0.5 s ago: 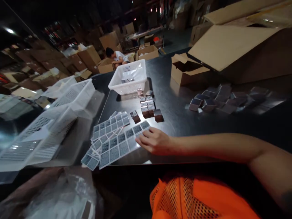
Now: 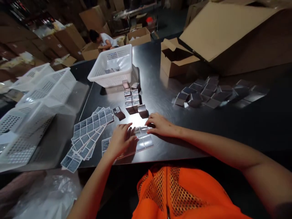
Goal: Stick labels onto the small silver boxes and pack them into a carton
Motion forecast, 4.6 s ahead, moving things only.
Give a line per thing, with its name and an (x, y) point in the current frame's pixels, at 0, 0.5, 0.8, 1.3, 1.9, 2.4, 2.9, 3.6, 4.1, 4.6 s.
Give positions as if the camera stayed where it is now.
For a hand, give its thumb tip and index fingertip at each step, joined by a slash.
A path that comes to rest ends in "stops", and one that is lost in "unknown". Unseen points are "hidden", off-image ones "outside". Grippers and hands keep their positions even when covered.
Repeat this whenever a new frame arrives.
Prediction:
glossy label sheet: (130, 143) (137, 130) (140, 134) (132, 137) (133, 142) (133, 142) (133, 142) (133, 142) (133, 142) (139, 139)
small silver box: (143, 111) (143, 111) (143, 111) (143, 111) (160, 116) (159, 120) (163, 122) (163, 121) (162, 123) (143, 110)
square printed label: hidden hidden (154, 122) (155, 88) (164, 93) (174, 102) (165, 119) (165, 119) (164, 121) (145, 108)
left hand: (134, 135)/(133, 124) (148, 117)/(145, 119) (145, 117)/(145, 122) (143, 119)/(143, 125) (154, 123)/(146, 114) (160, 124)/(156, 111) (160, 124)/(159, 113) (160, 125)/(160, 113) (160, 126)/(160, 114) (149, 113)/(140, 105)
right hand: (147, 132)/(145, 127) (156, 117)/(154, 113) (155, 117)/(152, 114) (154, 113)/(156, 95) (160, 114)/(164, 97) (179, 101)/(181, 99) (167, 116)/(170, 103) (166, 116)/(170, 105) (165, 118)/(170, 105) (158, 133)/(158, 121)

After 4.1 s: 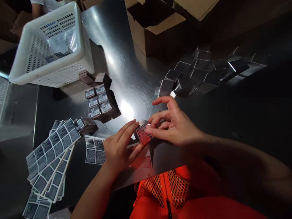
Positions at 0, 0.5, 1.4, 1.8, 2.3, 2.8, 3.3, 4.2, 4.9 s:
glossy label sheet: (119, 153) (121, 152) (119, 162) (119, 162) (119, 162) (119, 162) (119, 162) (119, 162) (100, 169)
small silver box: (144, 133) (115, 118) (116, 116) (133, 124) (143, 129) (143, 130) (143, 129) (154, 104) (168, 88)
square printed label: (145, 134) (115, 117) (115, 115) hidden hidden hidden hidden hidden hidden
square printed label: hidden (139, 149) (138, 184) (150, 126) (145, 134) (145, 132) (145, 131) hidden hidden
left hand: (142, 140)/(138, 123) (123, 124)/(107, 115) (122, 118)/(108, 110) (136, 133)/(123, 120) (141, 139)/(134, 124) (141, 138)/(134, 124) (141, 138)/(135, 124) (129, 127)/(119, 113) (111, 133)/(111, 139)
right hand: (145, 132)/(150, 106) (139, 157)/(137, 134) (159, 199)/(149, 189) (153, 119)/(148, 104) (147, 129)/(151, 99) (146, 126)/(151, 101) (146, 127)/(151, 103) (153, 111)/(147, 102) (141, 106)/(143, 86)

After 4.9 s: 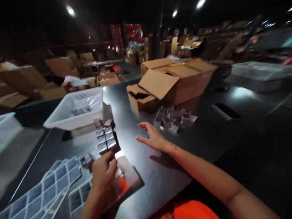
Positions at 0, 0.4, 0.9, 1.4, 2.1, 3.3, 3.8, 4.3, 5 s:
glossy label sheet: (107, 189) (113, 172) (116, 176) (120, 189) (125, 172) stops
small silver box: (153, 127) (158, 122) stops
small silver box: (112, 144) (112, 144) (112, 144) (112, 144) (135, 152) (134, 154) (133, 155) (134, 157) (119, 145)
square printed label: hidden (124, 154) (128, 161) (105, 128) (137, 144) (134, 150) (134, 153) (135, 157) (119, 142)
square printed label: hidden (128, 166) (130, 169) (130, 200) (136, 185) stops
left hand: (117, 158)/(115, 165) (119, 157)/(116, 163) (115, 160)/(117, 166) (129, 167)/(129, 171) (133, 160)/(128, 147) (132, 158)/(128, 146) (132, 159)/(129, 147) (133, 162)/(129, 147) (122, 150)/(112, 143)
right hand: (138, 137)/(138, 125) (128, 146)/(128, 139) (131, 157)/(130, 158) (116, 143)/(106, 138) (142, 154)/(143, 144) (137, 148)/(139, 134) (136, 150)/(138, 134) (137, 156)/(136, 141) (130, 158)/(131, 141)

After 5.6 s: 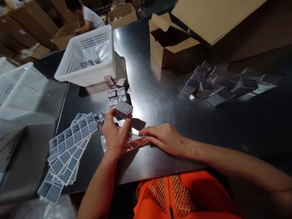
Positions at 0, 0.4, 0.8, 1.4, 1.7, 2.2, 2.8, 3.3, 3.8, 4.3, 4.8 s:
glossy label sheet: (130, 144) (139, 149) (139, 149) (139, 149) (139, 149) (139, 149) (139, 149) (127, 141) (142, 142) (135, 137) (141, 142)
small silver box: (123, 110) (130, 115) (146, 126) (148, 126) (148, 126) (148, 126) (152, 132) (167, 111) (180, 94) stops
small silver box: (122, 99) (122, 99) (122, 99) (122, 99) (122, 99) (122, 99) (122, 99) (122, 99) (122, 99) (122, 99) (133, 108)
square printed label: (147, 161) (146, 165) (152, 125) (149, 129) (149, 128) (149, 129) (146, 138) hidden hidden hidden hidden
square printed label: hidden hidden hidden hidden hidden hidden hidden hidden (146, 134) (139, 145) (129, 84)
left hand: (128, 116)/(118, 109) (134, 122)/(125, 110) (141, 132)/(142, 116) (143, 133)/(144, 117) (144, 133)/(144, 118) (143, 133)/(144, 118) (146, 137)/(147, 124) (120, 119)/(123, 113) (125, 116)/(126, 115) (127, 119)/(127, 117) (132, 116)/(130, 124)
right hand: (143, 139)/(138, 136) (159, 169)/(158, 170) (156, 120)/(158, 99) (153, 124)/(157, 105) (153, 123)/(158, 105) (153, 123)/(158, 106) (151, 136)/(146, 111) (169, 99)/(169, 88) (148, 131)/(144, 124) (141, 140)/(144, 138) (138, 110)/(127, 98)

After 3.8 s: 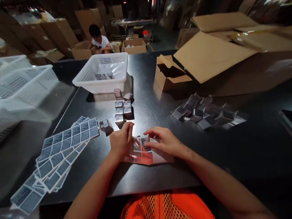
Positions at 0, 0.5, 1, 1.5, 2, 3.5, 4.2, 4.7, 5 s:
glossy label sheet: (141, 151) (135, 146) (140, 151) (152, 164) (152, 164) (152, 164) (139, 149) (144, 151) (164, 167)
small silver box: (128, 111) (128, 111) (136, 119) (148, 133) (154, 138) (154, 138) (136, 124) (132, 124) (141, 127)
square printed label: (146, 144) (142, 151) (137, 99) (167, 128) (155, 139) (154, 139) (135, 123) hidden hidden
square printed label: (147, 158) (144, 157) (142, 156) (150, 169) (150, 169) (150, 169) (156, 159) (162, 150) (165, 145)
left hand: (128, 125)/(129, 124) (129, 128)/(129, 127) (135, 126)/(130, 134) (145, 136)/(144, 125) (148, 141)/(150, 130) (149, 143)/(149, 131) (135, 129)/(130, 118) (133, 128)/(127, 121) (141, 134)/(135, 122)
right hand: (147, 141)/(145, 134) (144, 146)/(146, 145) (140, 122)/(133, 110) (173, 126)/(176, 126) (158, 137)/(160, 120) (157, 137)/(160, 122) (149, 149)/(146, 147) (149, 161)/(147, 163) (175, 143)/(176, 144)

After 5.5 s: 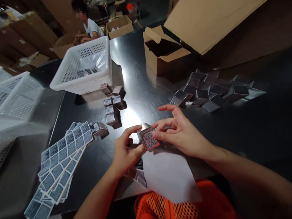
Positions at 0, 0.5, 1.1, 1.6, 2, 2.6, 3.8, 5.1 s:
glossy label sheet: (160, 175) (160, 175) (160, 175) (160, 175) (140, 150) (141, 154) (167, 172) (167, 172)
small silver box: (148, 137) (148, 136) (148, 137) (150, 142) (170, 102) stops
small silver box: (112, 120) (112, 120) (112, 120) (112, 120) (112, 120) (112, 120) (134, 139) (150, 137)
square printed label: (150, 139) (149, 138) (149, 139) (149, 146) hidden hidden hidden hidden
square printed label: hidden hidden hidden hidden hidden (139, 146) hidden (150, 138)
left hand: (146, 143)/(141, 129) (145, 143)/(142, 129) (146, 143)/(142, 130) (146, 147)/(143, 129) (123, 126)/(120, 118) (124, 125)/(125, 123) (146, 143)/(139, 129) (142, 142)/(146, 129)
right hand: (152, 135)/(159, 111) (152, 136)/(158, 114) (151, 136)/(158, 115) (154, 143)/(145, 120) (163, 106)/(165, 101) (140, 143)/(139, 144) (147, 152)/(142, 157) (152, 136)/(158, 117)

